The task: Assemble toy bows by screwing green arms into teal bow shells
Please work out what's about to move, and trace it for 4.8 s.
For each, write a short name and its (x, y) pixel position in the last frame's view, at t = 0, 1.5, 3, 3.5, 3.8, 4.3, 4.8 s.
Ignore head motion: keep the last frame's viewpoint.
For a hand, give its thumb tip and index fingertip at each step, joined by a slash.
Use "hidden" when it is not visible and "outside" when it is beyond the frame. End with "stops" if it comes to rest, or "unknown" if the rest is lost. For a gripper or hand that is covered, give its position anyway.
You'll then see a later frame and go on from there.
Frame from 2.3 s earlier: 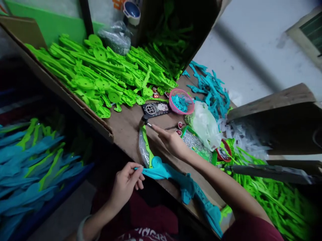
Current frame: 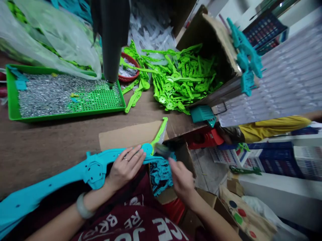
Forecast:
small hammer with black handle: (173, 161) outside outside stops
teal bow shell half with wires: hidden hidden hidden hidden (174, 167) (184, 186) (194, 196)
right hand: (175, 173)/(168, 159) outside unknown

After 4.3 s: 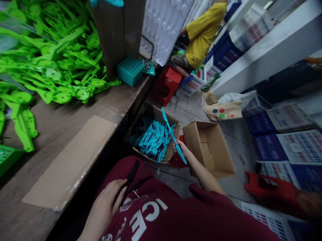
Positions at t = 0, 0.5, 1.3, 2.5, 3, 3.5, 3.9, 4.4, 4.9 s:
teal bow shell half with wires: (174, 137) (184, 137) (138, 174) outside (11, 206) (35, 190) stops
left hand: (125, 191)/(127, 183) (129, 190)/(130, 183) (48, 174)/(111, 153) outside unknown
right hand: (175, 139)/(173, 140) (181, 138)/(178, 139) (159, 172)/(126, 166) unknown

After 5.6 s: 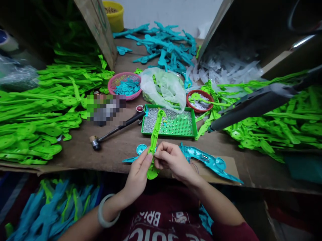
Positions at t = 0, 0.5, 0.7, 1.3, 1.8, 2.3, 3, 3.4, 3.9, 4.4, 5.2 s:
green bow arm with round hub: (154, 141) (144, 137) (146, 140) (140, 133) (148, 143) (159, 143) (163, 141) (162, 147) (156, 157) (130, 143) (133, 145)
left hand: (151, 154)/(154, 147) (145, 145)/(149, 147) (146, 147)/(151, 146) (139, 141)/(145, 134) (147, 154)/(153, 140) (163, 148)/(167, 135) (160, 150)/(167, 136) (160, 153)/(166, 140) (158, 148)/(166, 152) (124, 131)/(134, 135) (128, 131)/(131, 136)
right hand: (153, 153)/(158, 157) (159, 147)/(159, 149) (159, 145)/(158, 148) (152, 158)/(152, 149) (175, 146)/(166, 147) (167, 142)/(169, 148) (169, 146)/(162, 144) (166, 147)/(164, 148) (159, 150)/(159, 152) (153, 157)/(150, 150) (160, 156)/(159, 158)

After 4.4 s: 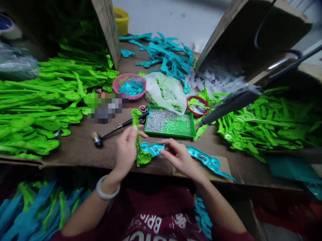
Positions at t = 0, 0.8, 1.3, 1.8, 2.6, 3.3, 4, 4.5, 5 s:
small hammer with black handle: (121, 127) (121, 127) (121, 127) (122, 126) (120, 118) stops
teal bow shell half with wires: (184, 152) (185, 151) (187, 151) (190, 155) (192, 157) (192, 157) (194, 157) (196, 160) (196, 162)
green bow arm with round hub: (138, 139) (136, 143) (140, 146) (143, 151) stops
left hand: (135, 127)/(142, 131) (133, 128)/(135, 133) (136, 132)/(137, 138) (123, 132)/(128, 124) (143, 161)/(149, 159) (144, 168)/(149, 164) (153, 170)/(152, 165) (156, 171)/(154, 164) (158, 172)/(155, 166)
right hand: (160, 152)/(157, 146) (164, 154)/(162, 156) (167, 159)/(163, 160) (169, 162)/(167, 163) (161, 167)/(158, 166) (162, 163)/(162, 165) (163, 163)/(163, 165) (157, 165)/(157, 170) (165, 166)/(164, 170)

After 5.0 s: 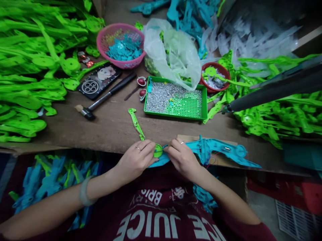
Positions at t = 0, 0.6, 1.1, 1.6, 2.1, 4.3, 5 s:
green bow arm with round hub: (141, 133) (147, 127) (147, 127) (148, 128) (148, 128) (147, 131) (147, 131)
translucent plastic blade insert: hidden hidden hidden hidden hidden (168, 154) (136, 126)
left hand: (158, 158)/(156, 151) (158, 151)/(162, 151) (161, 150)/(168, 148) (173, 154)/(170, 150) (176, 153)/(177, 147) (182, 179)/(188, 162) (147, 133)/(142, 135)
right hand: (167, 151)/(165, 154) (176, 149)/(169, 148) (179, 149)/(174, 148) (184, 145)/(174, 142) (195, 146)/(187, 144) unknown

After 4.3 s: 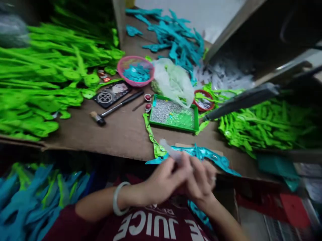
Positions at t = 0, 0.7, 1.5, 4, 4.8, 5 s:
translucent plastic blade insert: (174, 153) (143, 132) (146, 136) (149, 141) stops
green bow arm cover half: hidden hidden hidden (95, 55) (121, 109) (131, 117)
left hand: (186, 169)/(188, 160) (154, 138)/(148, 140) (154, 141)/(149, 144) (135, 144)/(142, 142) (108, 123)/(112, 109) (126, 132)/(126, 121)

